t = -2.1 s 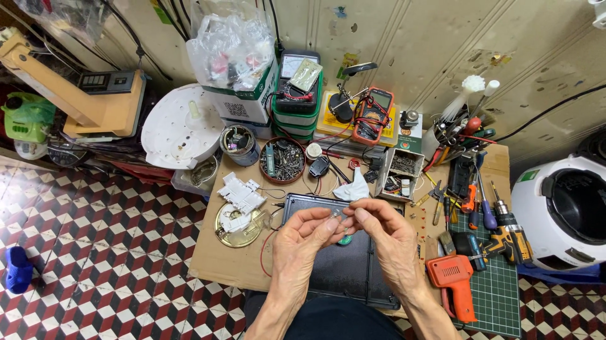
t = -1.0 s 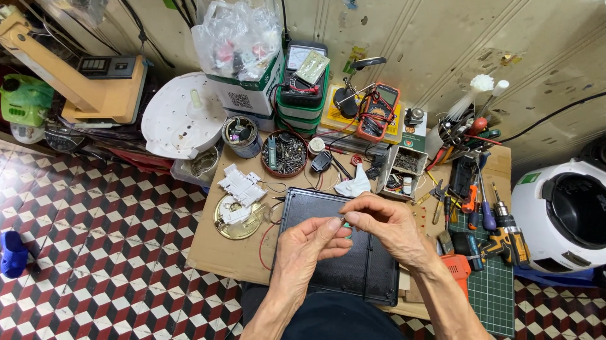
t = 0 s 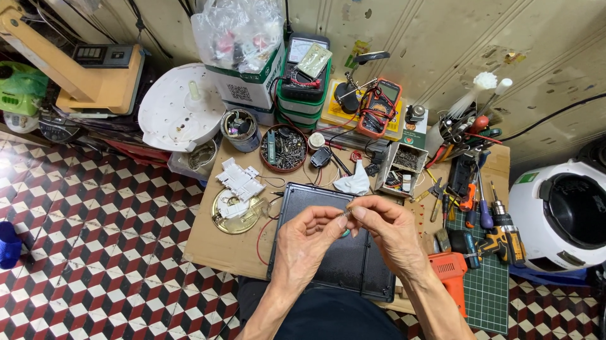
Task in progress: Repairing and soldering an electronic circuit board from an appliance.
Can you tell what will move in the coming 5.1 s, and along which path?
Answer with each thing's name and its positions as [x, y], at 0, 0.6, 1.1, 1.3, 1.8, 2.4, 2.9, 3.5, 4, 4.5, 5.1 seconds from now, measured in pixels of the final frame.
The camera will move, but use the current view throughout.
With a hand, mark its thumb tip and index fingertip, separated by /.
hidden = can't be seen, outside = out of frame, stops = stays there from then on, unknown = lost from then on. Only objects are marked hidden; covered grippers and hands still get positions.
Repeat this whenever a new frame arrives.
left hand: [342, 222]/[341, 216] [336, 225]/[337, 219] [337, 225]/[338, 220] [340, 224]/[338, 211] [340, 221]/[342, 212] [343, 221]/[343, 211] [342, 221]/[342, 211] [339, 222]/[341, 212] [339, 221]/[340, 211] [328, 213]/[335, 207] [326, 213]/[335, 204]
right hand: [361, 212]/[352, 208] [359, 215]/[350, 209] [357, 216]/[349, 209] [353, 217]/[350, 207] [353, 218]/[352, 207] [353, 216]/[355, 205] [355, 215]/[355, 206] [356, 216]/[355, 206] [353, 216]/[350, 209] [352, 220]/[345, 206] [342, 227]/[347, 197]

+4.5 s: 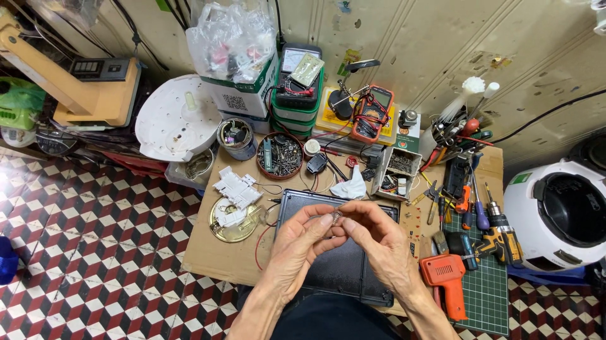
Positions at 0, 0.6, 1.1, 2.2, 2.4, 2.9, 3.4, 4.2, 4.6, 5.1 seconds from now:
small metal coil spring: [336, 217] [336, 214] [336, 218] [330, 217] [326, 218] [330, 226] [329, 224] [320, 246] [339, 259] [355, 280]
left hand: [325, 218]/[333, 211] [323, 218]/[332, 209] [322, 219]/[334, 212] [322, 221]/[327, 204] [318, 223]/[327, 208] [323, 224]/[336, 215] [322, 222]/[334, 218] [313, 243]/[318, 241] [334, 256]/[335, 261] [351, 278]/[352, 282]
right hand: [350, 224]/[342, 210] [339, 231]/[344, 202] [338, 230]/[341, 210] [363, 235]/[354, 217] [363, 237]/[349, 228] [374, 251]/[361, 242] [357, 267]/[348, 256] [395, 297]/[402, 293] [403, 265]/[433, 266] [397, 256]/[424, 257]

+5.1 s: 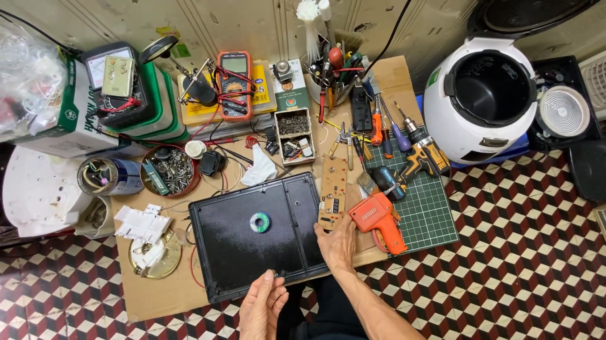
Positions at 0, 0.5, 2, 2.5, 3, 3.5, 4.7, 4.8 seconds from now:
small metal coil spring: [275, 274] hidden hidden hidden [241, 258] hidden hidden hidden
tan circuit board with digit display: [332, 192] [301, 187] [253, 195] [274, 181] [298, 159] [306, 159] [301, 181] [303, 181]
left hand: [269, 274]/[274, 275] [266, 237]/[276, 225] [231, 198]/[243, 193] [242, 181]/[256, 173] [262, 248]/[267, 228] [269, 228]/[269, 226] [256, 233]/[261, 229] [258, 232]/[263, 231]
right hand: [316, 225]/[344, 212] [311, 262]/[327, 226] [266, 258]/[284, 214] [277, 201]/[270, 186] [302, 185]/[299, 170] [301, 190]/[295, 174] [297, 207]/[294, 193] [297, 208]/[294, 193]

